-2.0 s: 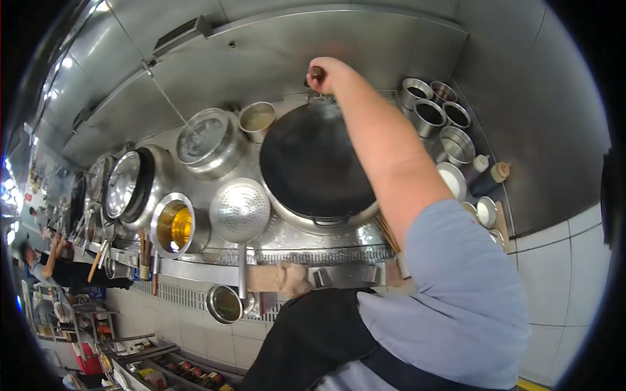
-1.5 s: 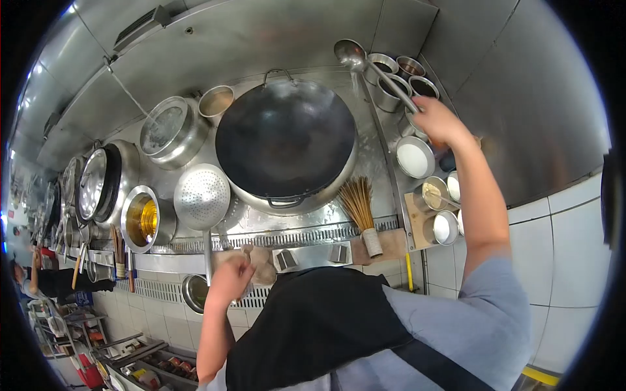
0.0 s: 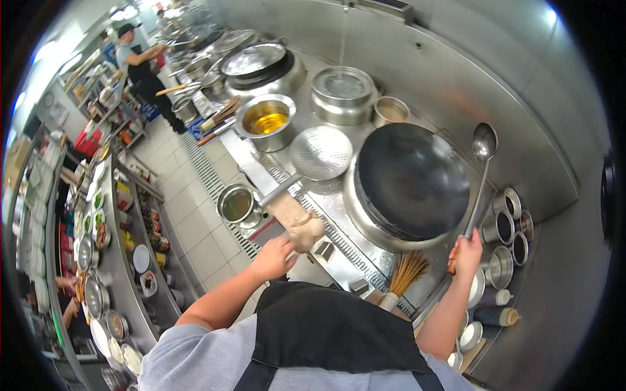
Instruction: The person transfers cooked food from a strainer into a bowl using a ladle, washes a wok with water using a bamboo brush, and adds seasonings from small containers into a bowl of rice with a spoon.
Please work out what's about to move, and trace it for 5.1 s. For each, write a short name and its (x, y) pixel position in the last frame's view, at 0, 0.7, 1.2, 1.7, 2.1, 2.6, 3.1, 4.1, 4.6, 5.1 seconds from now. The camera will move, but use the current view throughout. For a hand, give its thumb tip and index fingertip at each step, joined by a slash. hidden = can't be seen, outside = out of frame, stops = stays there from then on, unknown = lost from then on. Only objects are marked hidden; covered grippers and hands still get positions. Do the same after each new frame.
steel ladle with wooden handle: (478, 194) (320, 123) (283, 116) (263, 138) (245, 134) (244, 136) (270, 127) (420, 234) (416, 217) (408, 222)
left hand: (295, 259)/(293, 249) (199, 313)/(201, 315) (202, 336)/(205, 339) (189, 315)/(191, 319) (192, 302)/(193, 306) (193, 295)/(193, 299) (205, 295)/(204, 298) (387, 230)/(378, 223) (354, 248)/(356, 235) (240, 312)/(240, 307)
right hand: (462, 236)/(467, 224) (333, 146)/(336, 159) (288, 127)/(287, 131) (263, 156)/(266, 159) (245, 140)/(245, 144) (241, 143)/(242, 145) (273, 137)/(269, 140) (425, 259)/(416, 254) (402, 236)/(404, 238) (401, 226)/(398, 234)

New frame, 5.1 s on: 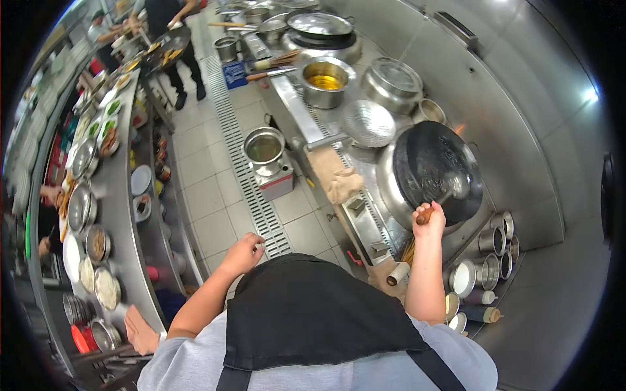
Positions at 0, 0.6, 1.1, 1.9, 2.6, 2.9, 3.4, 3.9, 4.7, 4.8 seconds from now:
steel ladle with wooden handle: (442, 198) (438, 191) (429, 202) stops
steel bowl of white rice: (107, 288) (107, 288) (114, 286) (322, 265) (428, 293) (431, 290) (430, 293) (439, 297) (440, 298) (436, 295)
long metal seasoning spoon: (444, 316) (444, 316) (444, 316) (444, 316) (460, 332) (441, 340) (448, 326) (449, 332) (446, 327) (445, 329)
left hand: (263, 249)/(262, 244) (137, 305)/(140, 303) (124, 301)/(124, 295) (290, 272)/(300, 265) (416, 288)/(418, 285) (419, 283)/(420, 282) (421, 284)/(420, 283) (429, 286)/(427, 286) (429, 286)/(429, 286) (424, 284)/(424, 282)
right hand: (435, 201)/(432, 206) (432, 210)/(437, 196) (312, 301)/(313, 285) (443, 334)/(439, 335) (456, 348)/(459, 345) (448, 357)/(447, 352) (453, 336)/(451, 332) (451, 354)/(451, 347) (451, 340)/(450, 335) (451, 344)/(449, 338)

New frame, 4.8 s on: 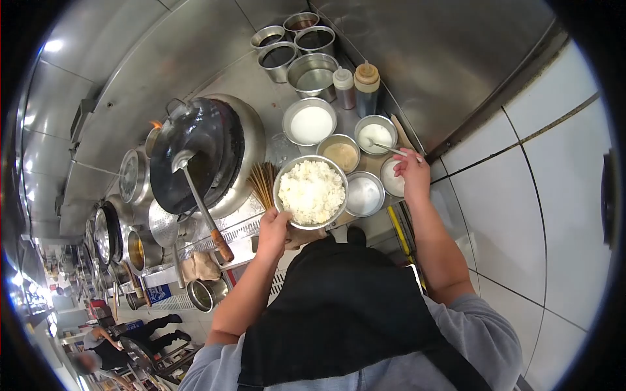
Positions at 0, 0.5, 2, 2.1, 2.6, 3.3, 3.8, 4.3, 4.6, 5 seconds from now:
steel bowl of white rice: (310, 192) (306, 191) (295, 189) (291, 191) (285, 207) (290, 214) (304, 224) (301, 219) (292, 226) (310, 223)
long metal seasoning spoon: (387, 149) (381, 159) (350, 155) (350, 156) (360, 157) (373, 198) (380, 202) (376, 200) (389, 195) (379, 169)
left hand: (287, 214)/(290, 208) (287, 213)/(290, 208) (283, 211)/(287, 205) (280, 212)/(284, 206) (273, 225)/(278, 222) (276, 231)/(281, 225) (288, 239)/(292, 235) (283, 236)/(287, 231) (276, 244)/(278, 240) (297, 231)/(300, 231)
right hand: (408, 151)/(400, 149) (418, 160)/(403, 157) (366, 157)/(361, 156) (365, 157)/(359, 156) (389, 154)/(378, 153) (393, 203)/(386, 200) (419, 197)/(404, 197) (396, 200)/(388, 198) (418, 193)/(407, 193) (401, 173)/(393, 168)

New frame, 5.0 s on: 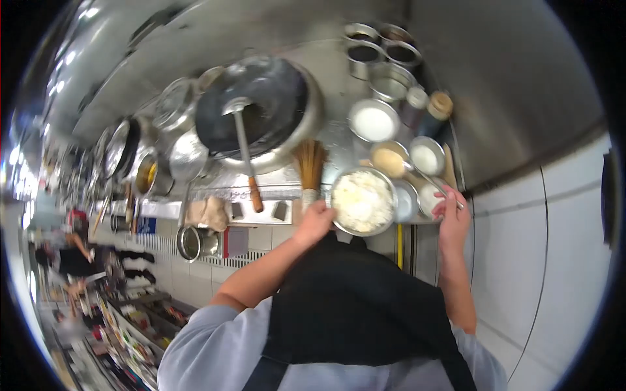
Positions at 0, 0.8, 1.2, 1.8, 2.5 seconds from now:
steel ladle with wooden handle: (245, 152) (245, 152) (245, 152) (236, 143) (279, 128)
steel bowl of white rice: (362, 201) (177, 311) (187, 385) outside outside
left hand: (332, 211)/(333, 213) (205, 294)/(209, 286) (210, 382)/(209, 377) outside (227, 376)/(235, 376)
right hand: (447, 192)/(440, 186) (435, 144)/(437, 132) (236, 162)/(227, 139) (240, 176)/(230, 162) (282, 145)/(285, 145)

